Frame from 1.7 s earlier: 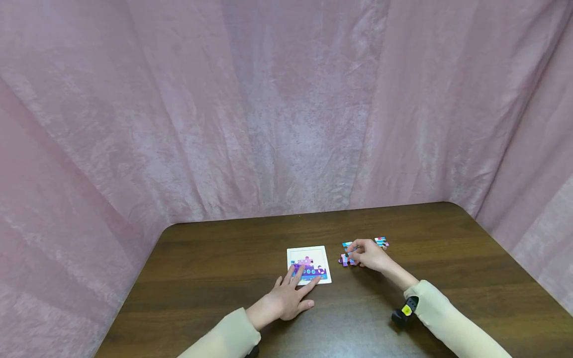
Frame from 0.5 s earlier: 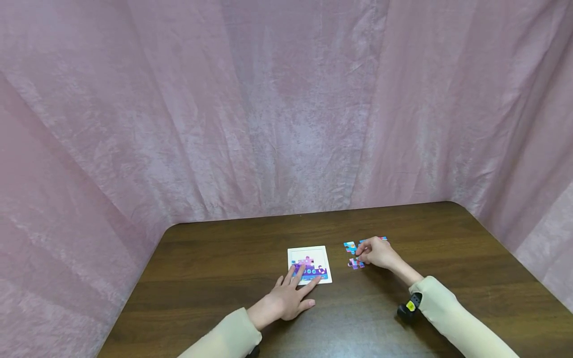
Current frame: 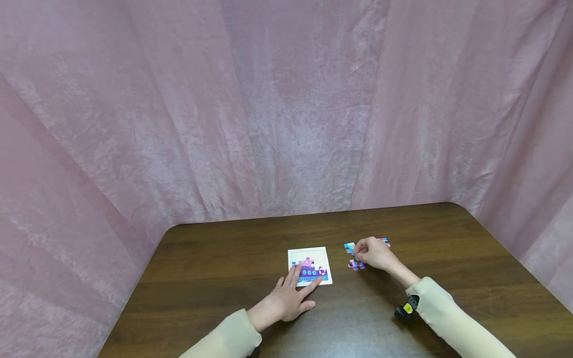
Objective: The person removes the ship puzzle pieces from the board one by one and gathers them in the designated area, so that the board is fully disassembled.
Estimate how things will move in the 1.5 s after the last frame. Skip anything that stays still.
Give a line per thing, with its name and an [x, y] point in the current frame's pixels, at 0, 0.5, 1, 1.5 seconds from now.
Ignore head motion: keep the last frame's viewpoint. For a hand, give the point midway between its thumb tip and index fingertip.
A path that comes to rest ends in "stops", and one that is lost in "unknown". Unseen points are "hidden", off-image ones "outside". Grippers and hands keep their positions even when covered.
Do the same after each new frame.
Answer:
right hand: [352, 256] [341, 258] [324, 263] [319, 269]

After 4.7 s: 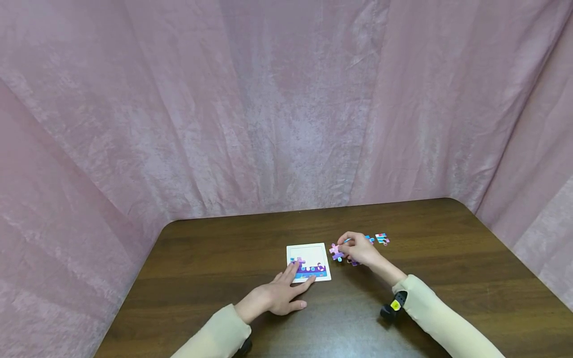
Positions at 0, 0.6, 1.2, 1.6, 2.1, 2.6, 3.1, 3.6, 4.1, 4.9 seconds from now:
pink puzzle piece with four tabs: [337, 252] [345, 249] [359, 249] [365, 252] [371, 254] stops
right hand: [335, 246] [344, 244] [357, 243] [364, 246] [369, 250] [371, 252] [367, 250] [349, 250] [334, 258] [320, 266]

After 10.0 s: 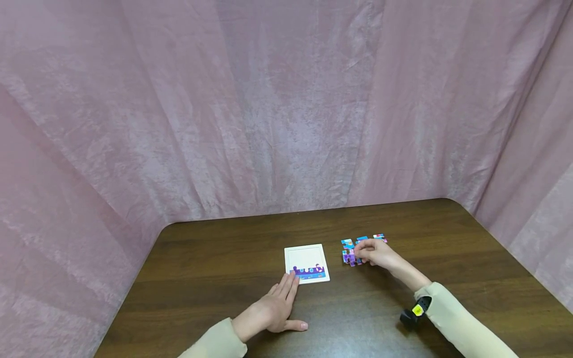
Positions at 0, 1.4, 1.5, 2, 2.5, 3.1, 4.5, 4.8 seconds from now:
purple ship-bow puzzle piece: [349, 256] [370, 252] [371, 254] [382, 252] [388, 252] [388, 254] hidden hidden
right hand: [351, 253] [372, 250] [373, 251] [383, 249] [390, 249] [389, 250] [361, 247] [353, 250]

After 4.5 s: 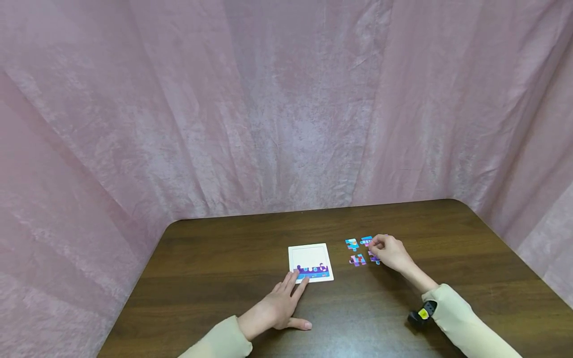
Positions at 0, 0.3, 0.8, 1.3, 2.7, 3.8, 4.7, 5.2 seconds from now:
blue corner puzzle piece with lifebuoy: [323, 271] [323, 271] [323, 271] [323, 271] [323, 270] [328, 268] [347, 267] [357, 274]
right hand: [366, 247] [357, 250] [344, 257] [334, 261] [320, 267] [327, 261] [342, 259] [351, 264]

